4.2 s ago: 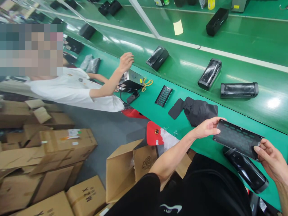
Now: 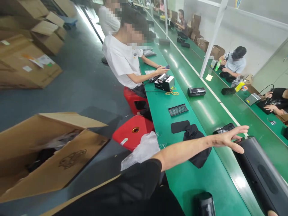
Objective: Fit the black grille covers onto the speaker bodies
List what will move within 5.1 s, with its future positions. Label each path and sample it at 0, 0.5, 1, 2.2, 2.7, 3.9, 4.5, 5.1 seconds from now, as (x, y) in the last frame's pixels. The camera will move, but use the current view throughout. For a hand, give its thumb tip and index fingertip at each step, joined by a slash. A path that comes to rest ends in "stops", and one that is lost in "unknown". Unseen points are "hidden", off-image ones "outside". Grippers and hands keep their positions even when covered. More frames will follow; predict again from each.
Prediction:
black perforated grille cover with fabric lining: hidden hidden (271, 188) (241, 193) (238, 192) hidden hidden (284, 186)
black cylindrical speaker body: hidden (274, 175) (281, 178) (250, 186) (240, 192) hidden hidden (282, 184)
black fabric liner sheet: (180, 127) (180, 127) (180, 127) (180, 127) (180, 127) (204, 155) hidden hidden
left hand: (241, 153)/(249, 133) (251, 159)/(259, 136) (246, 157)/(250, 149) (235, 168)/(235, 154) (236, 173)/(231, 171) (205, 150)/(199, 155) (207, 162)/(202, 161) (188, 119)/(187, 118)

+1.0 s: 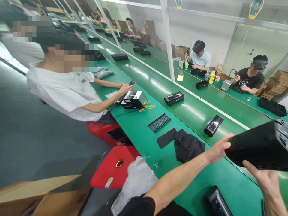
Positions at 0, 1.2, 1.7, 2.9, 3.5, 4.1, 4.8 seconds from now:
black perforated grille cover with fabric lining: (254, 157) (235, 174) (235, 173) hidden hidden (267, 149) (267, 149)
black cylindrical speaker body: (257, 146) (240, 163) (237, 171) hidden hidden (264, 148) (264, 148)
black perforated grille cover: (159, 122) (159, 122) (159, 122) (159, 122) (159, 122) (163, 121) (229, 175)
black fabric liner sheet: (167, 138) (167, 138) (167, 138) (198, 154) hidden hidden (229, 185)
left hand: (227, 141)/(232, 131) (225, 153)/(224, 140) (230, 157)/(227, 156) (196, 150)/(194, 157) (204, 159)/(199, 160) (173, 127)/(172, 126) (224, 171)/(226, 167)
right hand: (242, 159)/(258, 141) (250, 177)/(254, 169) (244, 179)/(243, 180) (200, 158)/(203, 159) unknown

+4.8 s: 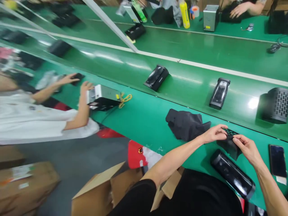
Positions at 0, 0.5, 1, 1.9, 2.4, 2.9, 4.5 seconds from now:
black cylindrical speaker body: (220, 93) (220, 93) (220, 93) (220, 93) (220, 93) (220, 93) (215, 130)
black perforated grille cover: (230, 134) (228, 135) (232, 141) (231, 146) (230, 146) (229, 144) (201, 132)
black fabric liner sheet: (230, 146) (228, 138) (232, 142) (230, 148) (229, 148) (228, 146) hidden
left hand: (223, 135)/(226, 129) (220, 131)/(221, 124) (224, 131)/(219, 128) (219, 137)/(215, 131) (217, 137)/(214, 131) (209, 124)/(214, 130) (185, 140)/(200, 131)
right hand: (234, 139)/(232, 140) (238, 136)/(243, 136) (245, 139)/(246, 140) (247, 149)/(248, 144) (247, 148)/(248, 145) (246, 144)/(246, 141) (211, 145)/(224, 113)

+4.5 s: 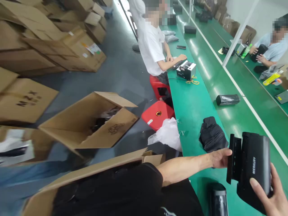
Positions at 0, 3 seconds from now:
black cylindrical speaker body: (255, 170) (218, 154)
black perforated grille cover: (234, 158) (212, 166)
left hand: (231, 153)/(239, 158) (195, 152)/(201, 128)
right hand: (251, 177)/(268, 166) (226, 167)/(241, 147)

